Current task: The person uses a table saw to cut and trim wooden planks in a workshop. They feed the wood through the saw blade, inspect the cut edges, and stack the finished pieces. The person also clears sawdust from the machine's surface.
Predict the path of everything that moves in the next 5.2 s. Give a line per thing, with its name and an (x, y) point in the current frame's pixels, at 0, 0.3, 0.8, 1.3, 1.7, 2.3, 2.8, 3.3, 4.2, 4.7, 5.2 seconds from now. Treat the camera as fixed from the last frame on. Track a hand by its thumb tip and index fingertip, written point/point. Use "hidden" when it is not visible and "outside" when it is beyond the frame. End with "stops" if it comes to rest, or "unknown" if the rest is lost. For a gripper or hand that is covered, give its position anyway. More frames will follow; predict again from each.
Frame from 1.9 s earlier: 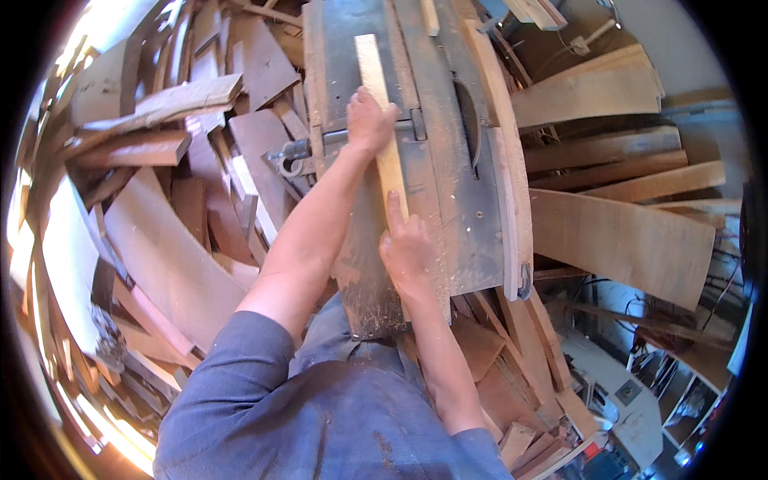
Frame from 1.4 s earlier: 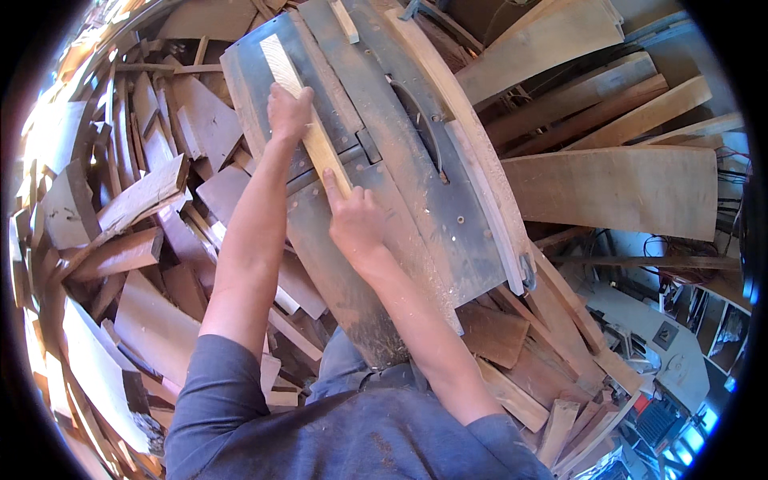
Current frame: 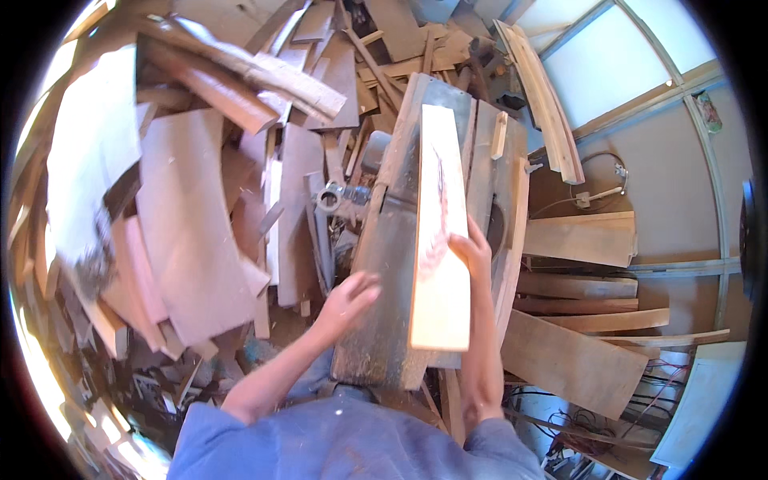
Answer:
pale wooden plank with reddish grain streak: (442, 228) (403, 353) (333, 380) (174, 456) outside outside outside hidden (196, 462) (173, 451) (154, 454)
left hand: (373, 291)/(375, 278) (391, 302)/(422, 305) (347, 398)/(339, 368) (186, 472)/(175, 446) outside outside outside unknown
right hand: (453, 236)/(456, 214) (441, 380)/(414, 354) (412, 452)/(404, 414) outside/(272, 463) outside outside outside outside (215, 448)/(230, 440) (185, 435)/(194, 431) (183, 441)/(193, 443)

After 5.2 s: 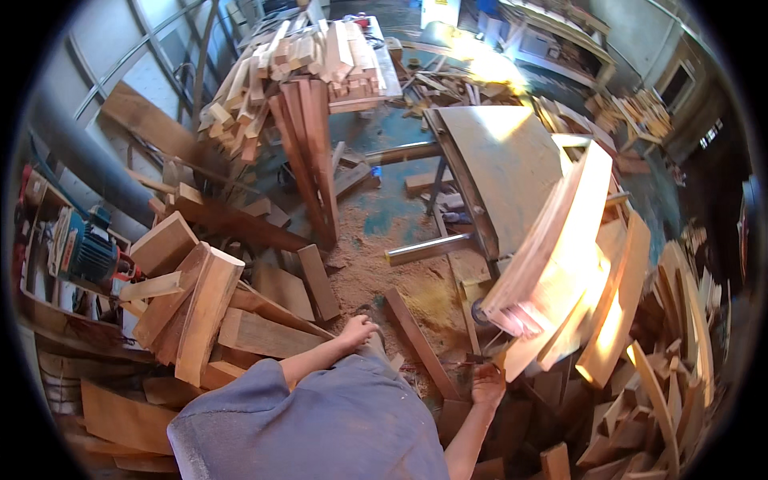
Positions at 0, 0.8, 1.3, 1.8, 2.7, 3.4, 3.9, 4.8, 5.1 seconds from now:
thick pale plank with a knot and dark crack: (340, 50) (330, 40) (313, 33) (341, 21) outside (401, 427) (361, 403) (331, 466) (346, 475)
left hand: (376, 326)/(372, 327) (341, 64)/(331, 73) (312, 50)/(321, 53) (358, 90)/(362, 71) (401, 335)/(437, 333) (391, 409)/(413, 416) (367, 390)/(380, 394) (340, 409)/(343, 418) (345, 447)/(350, 451)
right hand: (505, 369)/(491, 366) (421, 371)/(418, 372) (411, 263)/(415, 262) (409, 101)/(421, 101) (422, 379)/(430, 381) (404, 401)/(413, 400) (332, 396)/(345, 400) (291, 429)/(302, 430) (300, 430)/(307, 431)

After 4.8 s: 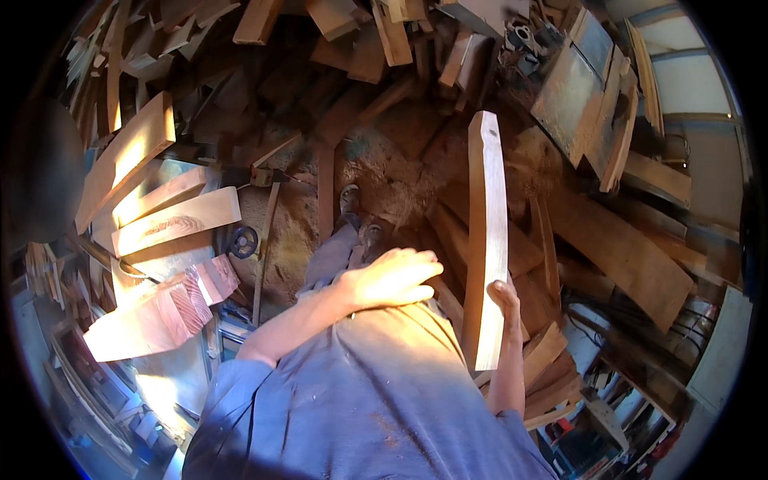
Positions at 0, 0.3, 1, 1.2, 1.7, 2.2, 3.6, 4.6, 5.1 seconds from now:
thick pale plank with a knot and dark crack: (487, 240) (482, 232) (514, 192) (535, 178) (558, 171) (564, 168) (559, 167) (557, 169) (574, 161)
left hand: (429, 291)/(434, 269) (456, 240)/(456, 216) (515, 150)/(532, 182) (530, 129)/(550, 161) (547, 115)/(565, 146) (554, 117)/(571, 147) (561, 151)/(553, 158) (548, 127)/(540, 122) (532, 182)/(548, 175)
right hand: (496, 284)/(487, 257) (486, 284)/(483, 256) (479, 266)/(517, 242) (500, 280)/(536, 258) (503, 294)/(551, 282) (527, 264)/(555, 267) (541, 259)/(533, 257) (551, 261)/(533, 255) (573, 245)/(557, 221)

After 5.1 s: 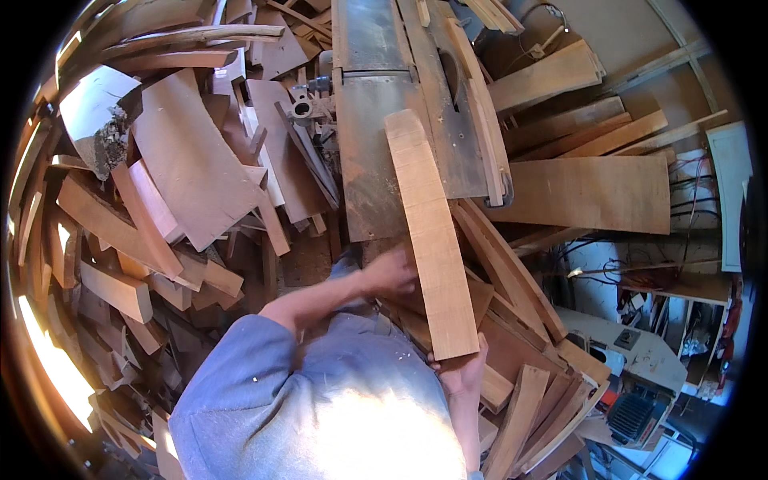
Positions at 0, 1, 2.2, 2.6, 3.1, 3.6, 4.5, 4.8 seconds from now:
thick pale plank with a knot and dark crack: (434, 234) (382, 211) (379, 136) (381, 106) (384, 76) (381, 48) (385, 20) (387, 21)
left hand: (414, 280)/(425, 257) (406, 189)/(386, 164) (395, 113)/(382, 94) (396, 82)/(385, 65) (399, 55)/(388, 42) (402, 67)/(389, 53) (402, 31)/(392, 20) (400, 31)/(388, 25)
right hand: (482, 333)/(451, 324) (385, 322)/(402, 286) (376, 242)/(391, 200) (372, 195)/(389, 158) (373, 149)/(389, 116) (373, 115)/(389, 79) (374, 66)/(391, 40) (377, 73)/(396, 52)

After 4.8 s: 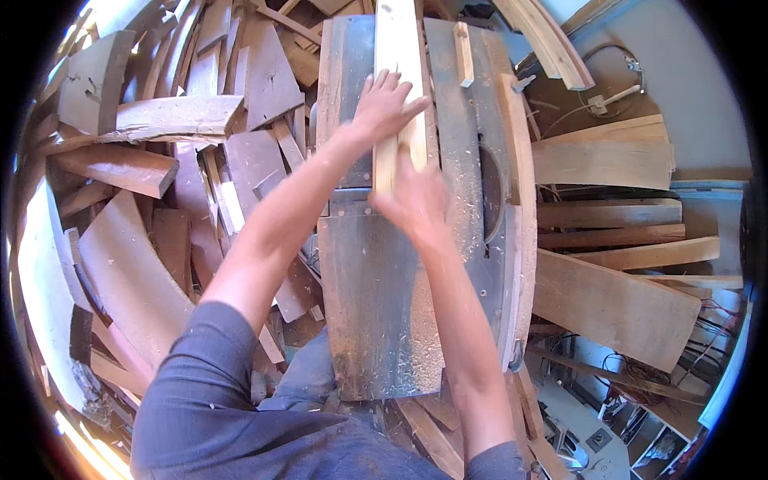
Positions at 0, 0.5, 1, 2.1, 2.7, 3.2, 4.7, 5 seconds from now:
thick pale plank with a knot and dark crack: (400, 86) (394, 411) outside (281, 460) (276, 418) (271, 394) (278, 373) (272, 369)
left hand: (421, 104)/(402, 84) (386, 289)/(415, 282) (390, 451)/(399, 433) (322, 443)/(304, 431) (303, 385)/(287, 374) (277, 362)/(259, 351) (302, 355)/(284, 342) (302, 354)/(281, 341)
right hand: (376, 199)/(409, 149) (437, 463)/(426, 409) outside (323, 443)/(329, 431) (297, 399)/(297, 386) (265, 383)/(270, 370) (336, 352)/(337, 346) (336, 349)/(337, 344)

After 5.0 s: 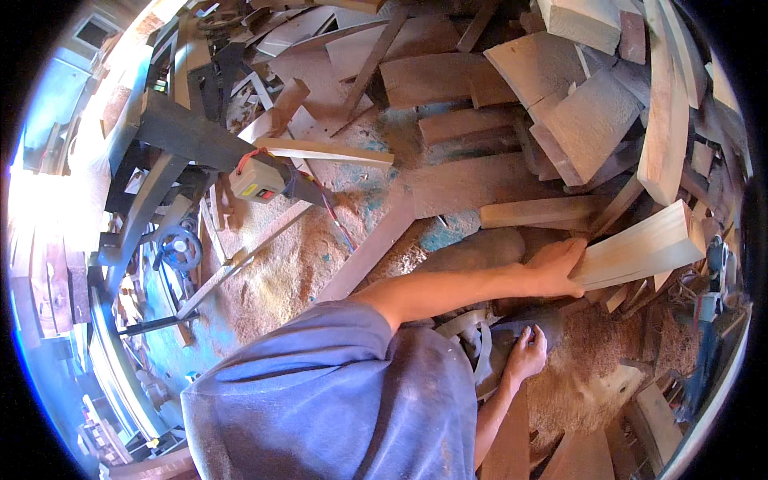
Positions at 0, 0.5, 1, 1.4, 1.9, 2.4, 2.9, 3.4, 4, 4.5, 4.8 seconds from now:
left hand: (577, 292)/(580, 245) (403, 217)/(397, 205) (381, 191)/(373, 181) (406, 199)/(400, 186) (451, 201)/(448, 191) (478, 247)/(481, 225) (479, 249)/(479, 228) (478, 246)/(476, 228) (481, 256)/(479, 234) (173, 43)/(154, 39) (188, 60)/(174, 53)
right hand: (528, 329)/(535, 327) (527, 331)/(535, 328) (525, 338)/(532, 334) (520, 362)/(529, 363) (513, 371)/(515, 367) (497, 322)/(499, 323) (581, 316)/(583, 317) (606, 293)/(615, 293) (557, 292)/(559, 288) (550, 295)/(554, 293) (545, 291)/(547, 287)

